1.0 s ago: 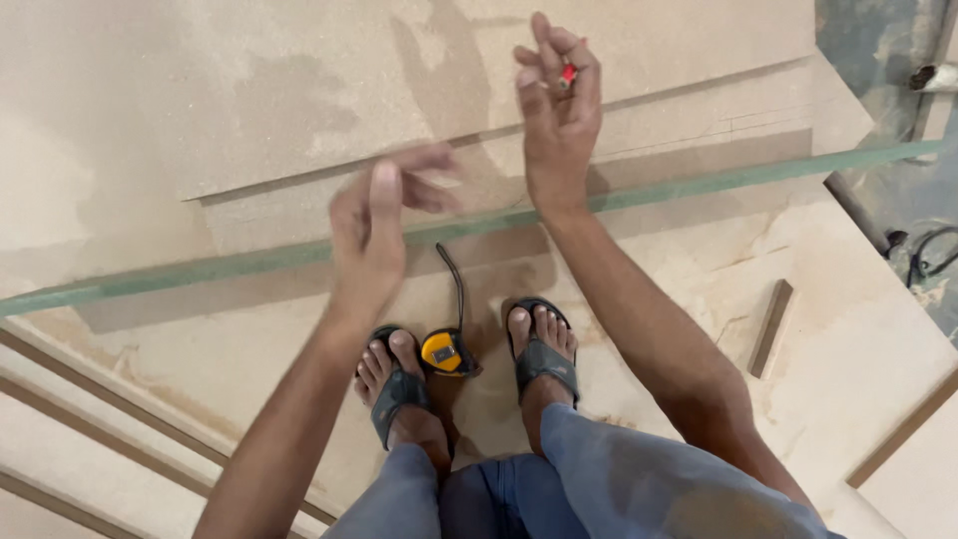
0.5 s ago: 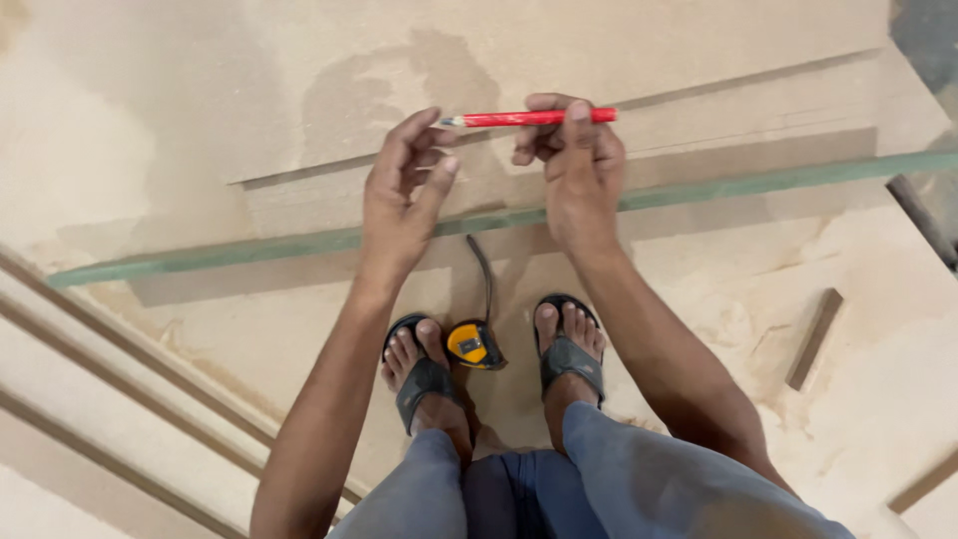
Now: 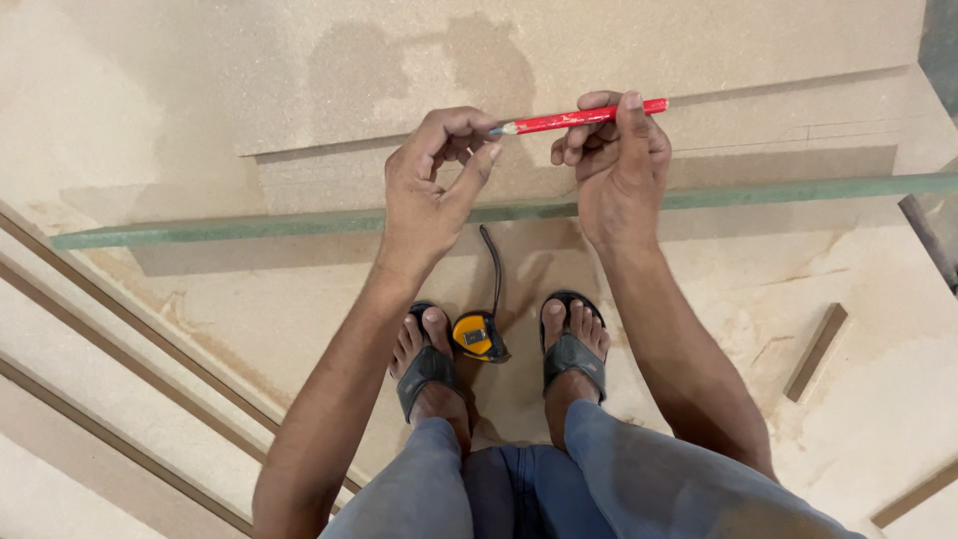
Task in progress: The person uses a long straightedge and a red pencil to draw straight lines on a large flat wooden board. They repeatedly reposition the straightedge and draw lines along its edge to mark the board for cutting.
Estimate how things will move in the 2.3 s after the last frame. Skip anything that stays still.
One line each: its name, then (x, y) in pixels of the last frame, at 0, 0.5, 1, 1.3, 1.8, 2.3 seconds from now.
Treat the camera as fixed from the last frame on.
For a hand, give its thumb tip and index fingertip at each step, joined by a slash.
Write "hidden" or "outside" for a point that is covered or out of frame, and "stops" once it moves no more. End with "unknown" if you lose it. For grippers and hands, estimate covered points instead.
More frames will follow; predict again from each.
red pencil: (579, 118) (603, 119) (690, 104) (703, 105) (682, 131) (601, 161)
left hand: (494, 150)/(489, 123) (507, 150)/(504, 141) (595, 185)/(549, 220) (743, 380)/(637, 389) (540, 148)/(519, 150) (429, 146)/(419, 156)
right hand: (642, 100)/(588, 110) (581, 120)/(545, 125) (666, 87)/(635, 90) (677, 92)/(648, 95) (657, 103)/(648, 82) (591, 143)/(579, 120)

